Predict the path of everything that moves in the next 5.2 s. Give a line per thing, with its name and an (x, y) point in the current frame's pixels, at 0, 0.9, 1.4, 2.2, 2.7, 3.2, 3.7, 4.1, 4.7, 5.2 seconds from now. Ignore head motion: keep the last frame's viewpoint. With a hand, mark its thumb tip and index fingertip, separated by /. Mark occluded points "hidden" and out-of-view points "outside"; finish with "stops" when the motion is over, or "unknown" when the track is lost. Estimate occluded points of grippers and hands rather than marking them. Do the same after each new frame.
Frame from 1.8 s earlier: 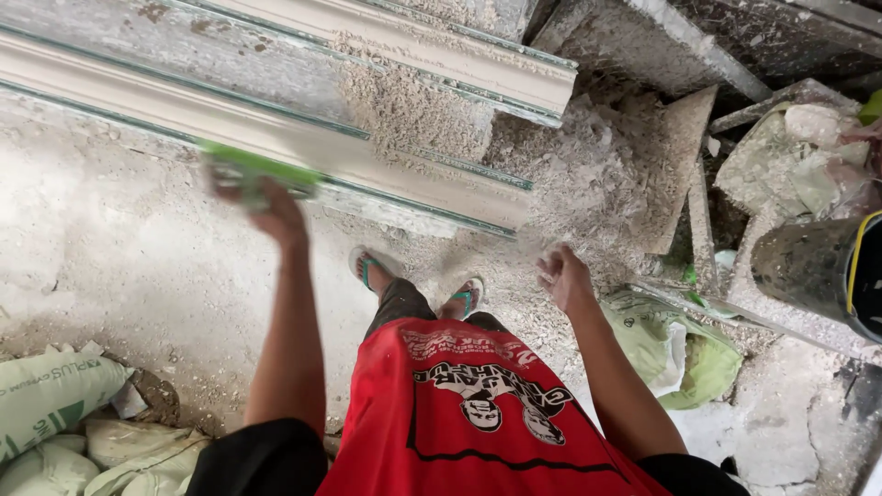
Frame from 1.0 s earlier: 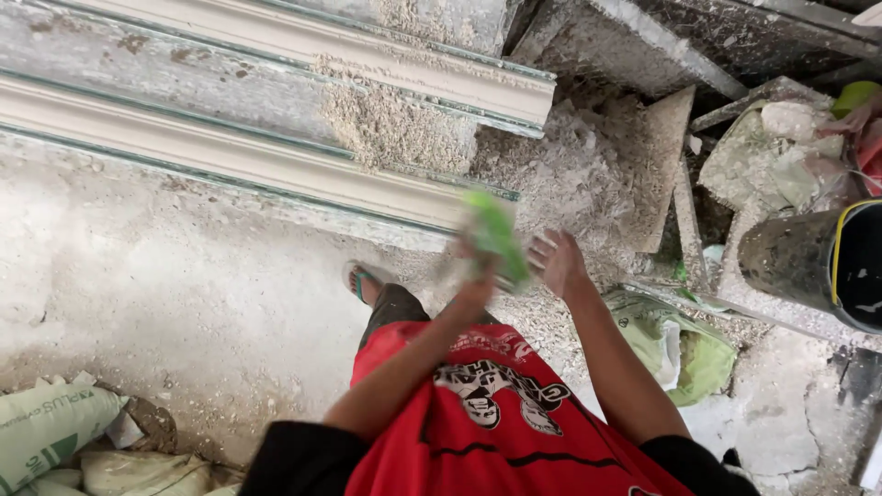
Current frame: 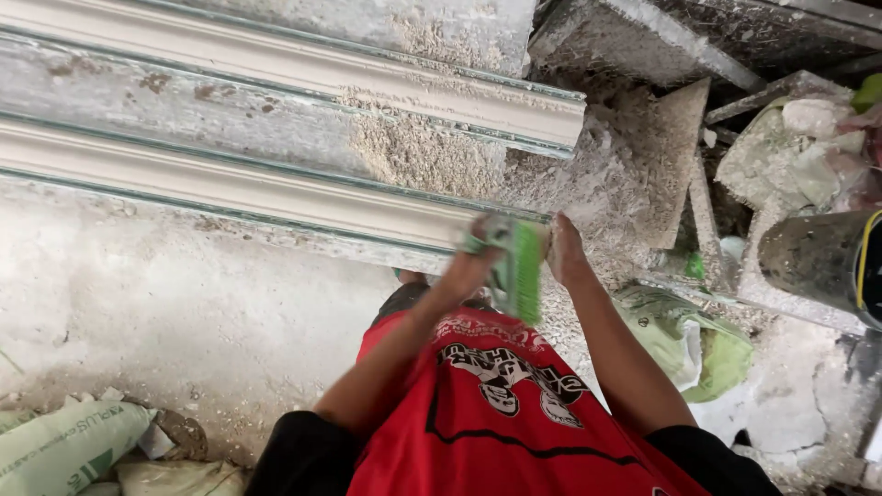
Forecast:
green hand brush: (515, 267) (344, 174) (563, 264) (410, 181) (501, 208) (480, 198) (324, 121) (331, 76) (378, 109) (441, 144)
left hand: (493, 249)/(483, 205) (342, 179)/(311, 150) (552, 253)/(540, 211) (389, 171)/(373, 148) (482, 185)/(477, 175) (456, 189)/(448, 177) (322, 131)/(294, 102) (316, 88)/(298, 63) (355, 118)/(341, 78) (421, 137)/(411, 91)
right hand: (562, 212)/(545, 215) (596, 235)/(577, 234) (577, 217)/(559, 226) (536, 175)/(517, 178) (536, 167)/(523, 179) (549, 166)/(547, 171) (549, 168)/(550, 170) (527, 154)/(528, 158) (533, 165)/(532, 165) (543, 172)/(535, 174)

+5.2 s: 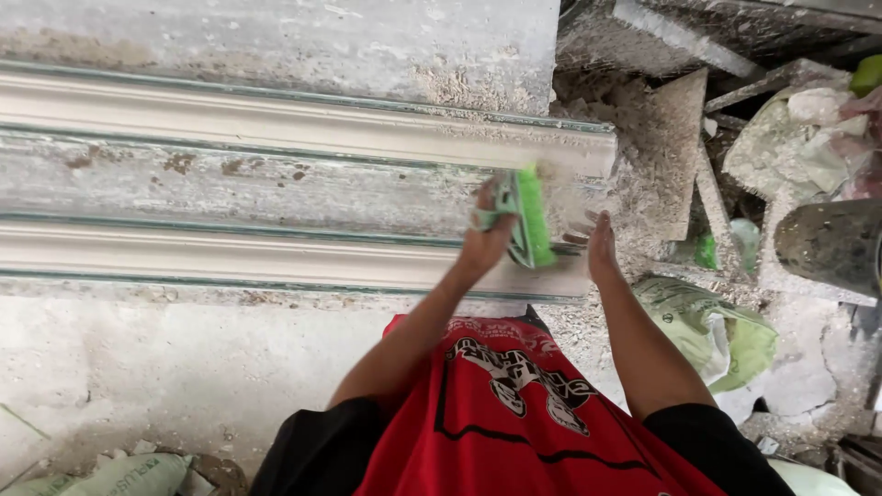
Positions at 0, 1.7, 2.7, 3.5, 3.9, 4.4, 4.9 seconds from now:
green hand brush: (522, 216) (562, 242) (580, 288) (726, 303) (481, 228) (477, 192) (443, 208)
left hand: (498, 211)/(485, 169) (545, 245)/(526, 226) (600, 301)/(552, 286) (713, 327)/(712, 290) (516, 230)/(477, 215) (474, 205)/(440, 173) (429, 211)/(399, 179)
right hand: (606, 212)/(591, 211) (626, 235)/(598, 245) (675, 258)/(648, 259) (664, 257)/(632, 272) (680, 229)/(658, 229) (572, 185)/(572, 175) (514, 187)/(525, 185)

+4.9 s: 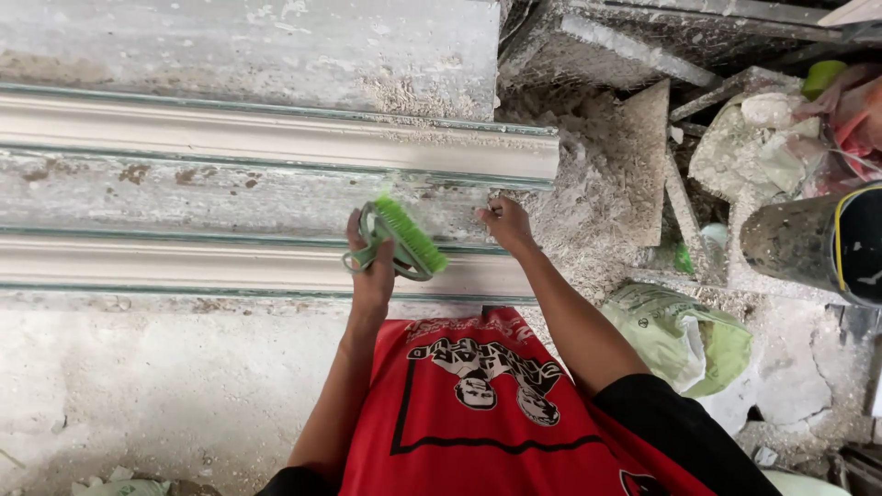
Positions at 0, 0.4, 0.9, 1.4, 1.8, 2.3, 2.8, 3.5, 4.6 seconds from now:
green hand brush: (400, 237) (336, 195) (355, 156) (554, 178) (362, 140) (373, 80) (484, 145) (462, 82) (372, 49)
left hand: (385, 240)/(357, 209) (356, 203)/(309, 188) (353, 167)/(311, 144) (532, 165)/(518, 132) (357, 140)/(326, 133) (360, 84)/(325, 71) (476, 147)/(442, 124) (470, 100)/(439, 63) (386, 61)/(366, 33)
right hand: (479, 211)/(490, 208) (520, 215)/(537, 205) (566, 217)/(570, 231) (603, 159)/(601, 154) (601, 146)/(600, 145) (610, 133)/(606, 133) (610, 115)/(596, 117) (598, 117)/(597, 121) (580, 120)/(571, 123)

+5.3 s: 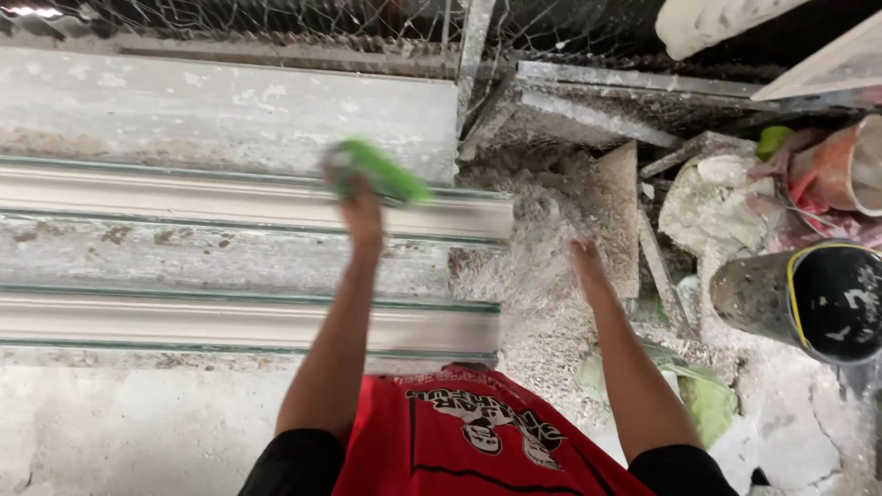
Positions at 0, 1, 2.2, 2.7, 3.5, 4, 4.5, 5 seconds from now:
green hand brush: (373, 172) (593, 305) (439, 377) outside outside outside outside hidden
left hand: (374, 181)/(359, 164) (578, 296)/(570, 266) (423, 414)/(422, 390) outside outside outside outside unknown
right hand: (567, 239)/(570, 237) (602, 287)/(588, 287) (447, 318)/(426, 329) (152, 399)/(155, 409) outside outside outside unknown

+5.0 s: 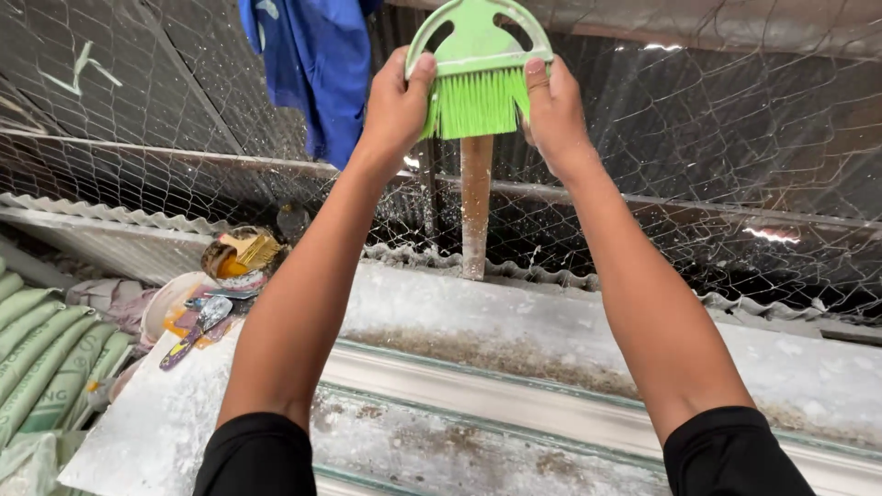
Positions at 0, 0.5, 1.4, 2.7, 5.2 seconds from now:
green hand brush: (478, 66) (499, 92) hidden hidden hidden
long plaster cornice mold: (351, 488) (351, 488) (351, 488) (452, 456) outside
left hand: (429, 55)/(434, 60) (403, 198)/(383, 170) (329, 418)/(335, 405) (270, 417)/(240, 432) (398, 448)/(409, 430)
right hand: (537, 56)/(517, 65) (488, 240)/(496, 226) (510, 495)/(522, 474) outside outside

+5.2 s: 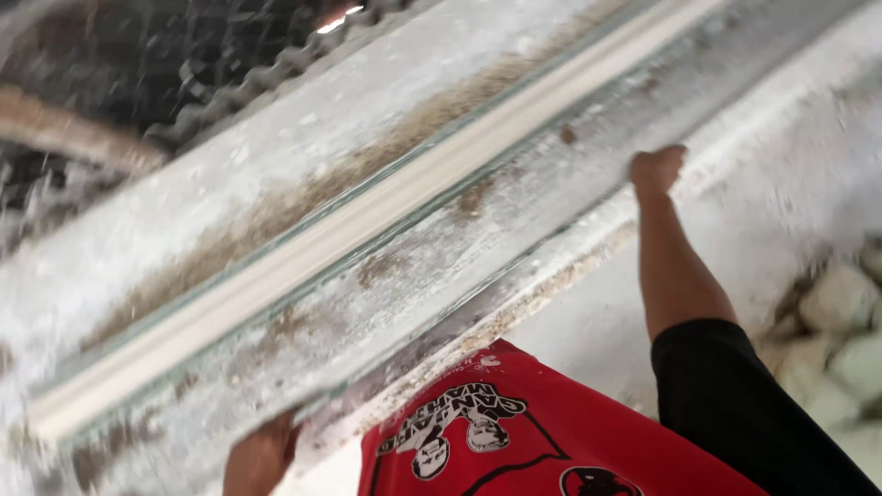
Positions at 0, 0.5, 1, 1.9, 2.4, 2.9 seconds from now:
long plaster cornice mold: (537, 262) (424, 351) (429, 376) (504, 358) stops
long plaster cornice mold: (379, 207) (379, 207) (379, 207) (433, 261) (419, 255) (401, 257)
left hand: (302, 427)/(298, 402) (306, 391)/(304, 365) (320, 419)/(315, 398) (100, 456)/(100, 456) unknown

